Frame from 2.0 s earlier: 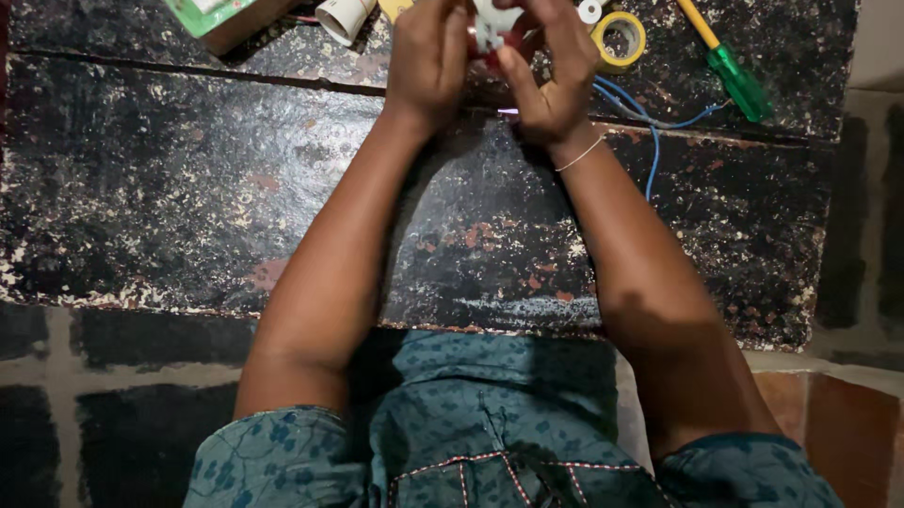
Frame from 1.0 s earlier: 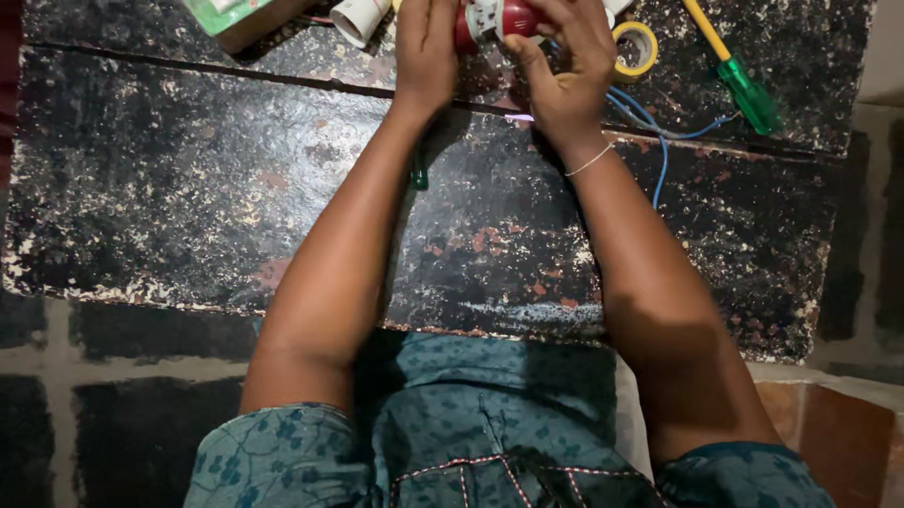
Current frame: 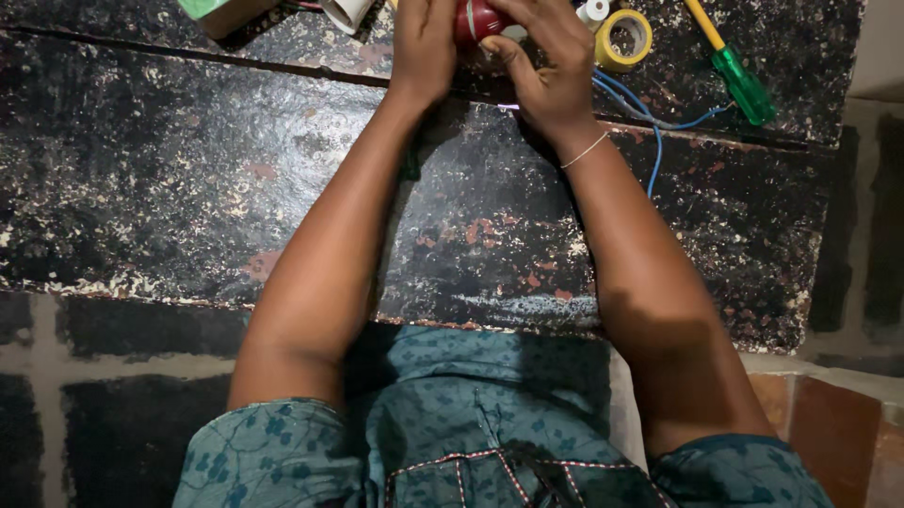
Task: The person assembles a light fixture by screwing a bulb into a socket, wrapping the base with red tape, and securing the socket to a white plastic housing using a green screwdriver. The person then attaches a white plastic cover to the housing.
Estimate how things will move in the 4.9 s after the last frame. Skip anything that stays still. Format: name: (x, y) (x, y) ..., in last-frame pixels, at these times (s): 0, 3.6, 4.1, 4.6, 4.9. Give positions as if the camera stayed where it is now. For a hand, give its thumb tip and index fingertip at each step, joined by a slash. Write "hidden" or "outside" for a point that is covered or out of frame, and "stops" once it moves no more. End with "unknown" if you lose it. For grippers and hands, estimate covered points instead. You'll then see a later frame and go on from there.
red bulb holder: (477, 18) (502, 27) (498, 40) (490, 31) (489, 48)
right hand: (485, 37)/outside (502, 44)/(508, 7) (482, 51)/(504, 36) (488, 32)/(491, 49) (474, 61)/(517, 60)

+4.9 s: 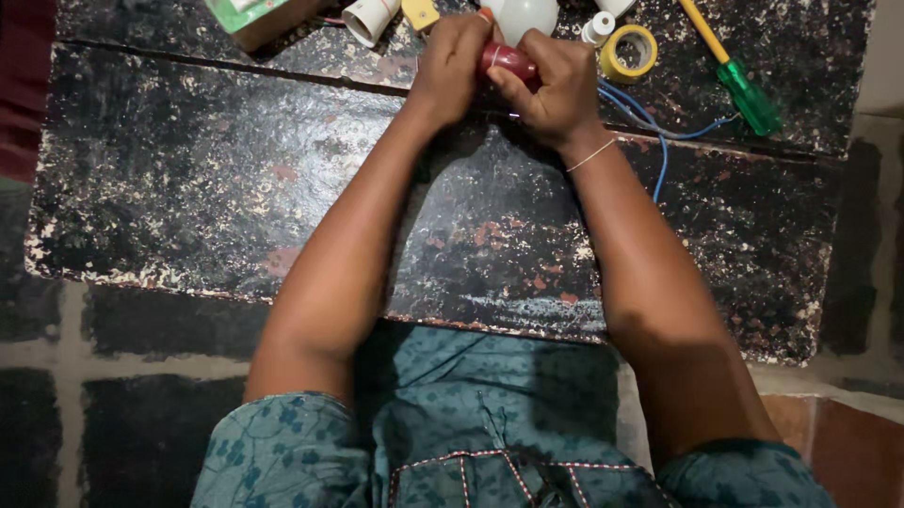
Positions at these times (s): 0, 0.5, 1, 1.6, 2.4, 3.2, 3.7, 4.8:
red bulb holder: (503, 61) (516, 54) (518, 18) (527, 23) (521, 54) (507, 38) (486, 30) (507, 32)
left hand: (481, 14)/(486, 43) (496, 11)/(501, 36) (526, 39)/outside (517, 48)/outside (500, 9)/(532, 20) outside/(488, 5) (465, 17)/outside (479, 6)/(488, 16)
right hand: (488, 72)/(530, 71) (507, 59)/(534, 70) (538, 19)/outside (541, 15)/(551, 4) (528, 30)/(538, 32) (501, 49)/(532, 4) (501, 46)/(508, 14) (513, 48)/(519, 21)

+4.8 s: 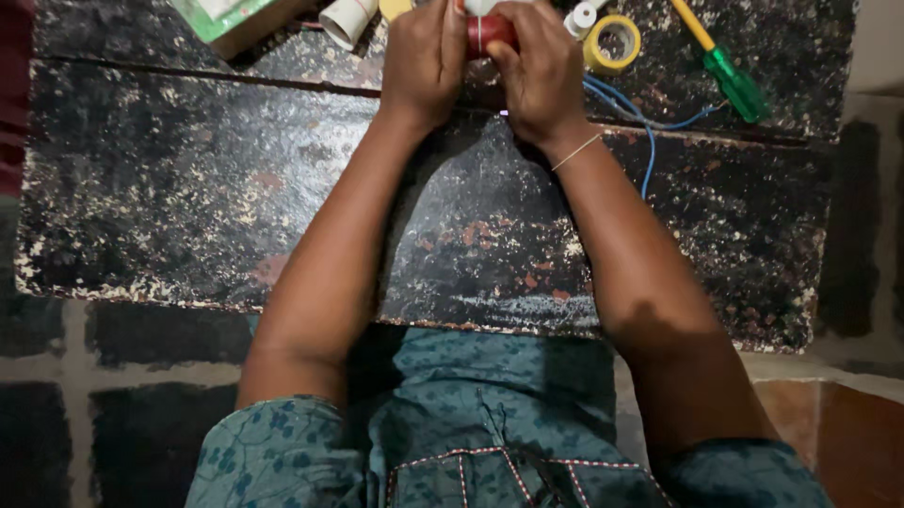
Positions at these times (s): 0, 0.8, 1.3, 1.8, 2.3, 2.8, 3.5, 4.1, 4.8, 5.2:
red bulb holder: (486, 34) (518, 50) outside outside (447, 14) outside (451, 14) stops
white light bulb: (483, 6) (483, 6) (483, 6) (491, 20) outside outside outside (514, 16) (493, 44) (488, 45)
white cylindrical bulb socket: (347, 20) (347, 20) (347, 20) (347, 20) (347, 20) (347, 20) outside outside outside outside
left hand: (456, 8)/(467, 18) (480, 32)/(497, 28) outside outside outside (461, 5)/outside (384, 18)/outside outside outside outside
right hand: (491, 50)/(497, 22) (480, 54)/(505, 57) (508, 21)/outside (487, 58)/outside outside (541, 1)/outside (539, 1)/outside (499, 45)/outside (473, 70)/(511, 17) (470, 75)/(494, 25)

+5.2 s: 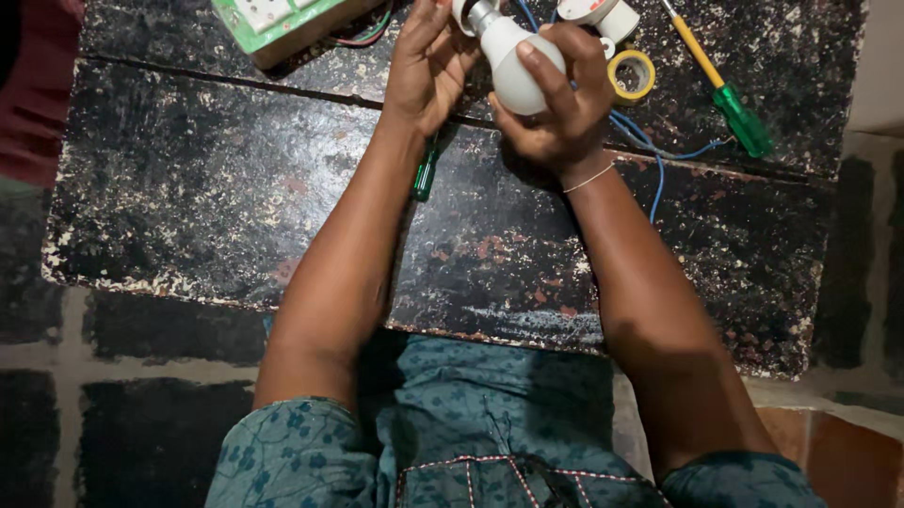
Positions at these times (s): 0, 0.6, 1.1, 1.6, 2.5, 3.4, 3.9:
white light bulb: (520, 65) (513, 68) (501, 85) (505, 86) (484, 90) (481, 95) (487, 84)
white cylindrical bulb socket: (473, 11) (477, 15) (472, 22) (479, 23) (443, 44) (434, 40) (430, 40)
left hand: (440, 5)/outside (443, 5)/outside (440, 4)/outside (449, 6)/outside outside/(438, 17) outside/(429, 23) outside/(432, 16)
right hand: (494, 91)/(522, 46) (488, 90)/(524, 41) (489, 110)/(482, 77) (481, 114)/(500, 81) (481, 110)/(468, 76) (457, 109)/(493, 64) (455, 103)/(505, 48)

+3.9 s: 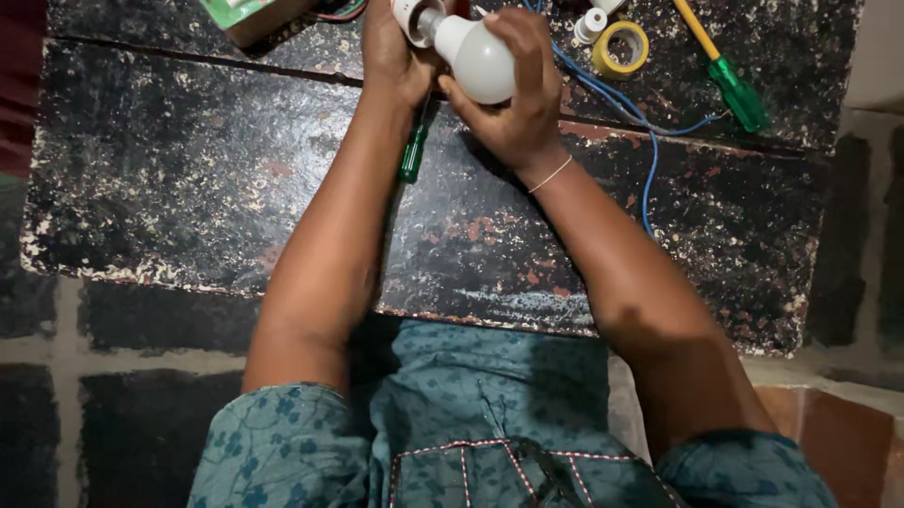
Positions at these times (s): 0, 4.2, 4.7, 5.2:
white light bulb: (476, 59) (472, 67) (471, 77) (462, 78)
left hand: outside outside outside outside/(403, 3)
right hand: (444, 80)/(494, 20) (433, 96)/(474, 35) (442, 99)/(477, 42) (432, 106)/(465, 45)

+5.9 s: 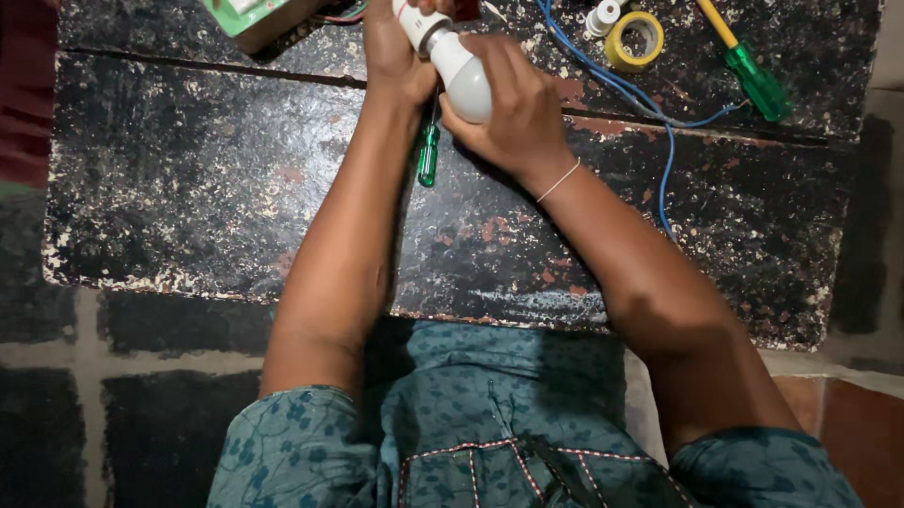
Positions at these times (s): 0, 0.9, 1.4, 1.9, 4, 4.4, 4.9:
white light bulb: (463, 80) (481, 64) (568, 35) hidden (522, 37) stops
white cylindrical bulb socket: (422, 23) (431, 18) hidden hidden outside stops
white round-based plastic housing: hidden hidden hidden hidden (624, 2) outside outside
left hand: outside/(410, 5) outside outside/(422, 13) outside/(441, 10) (413, 11)/(417, 2) (424, 47)/(425, 36) (450, 39)/(459, 33)
right hand: (443, 97)/(466, 42) (449, 90)/(482, 36) (528, 44)/outside unknown

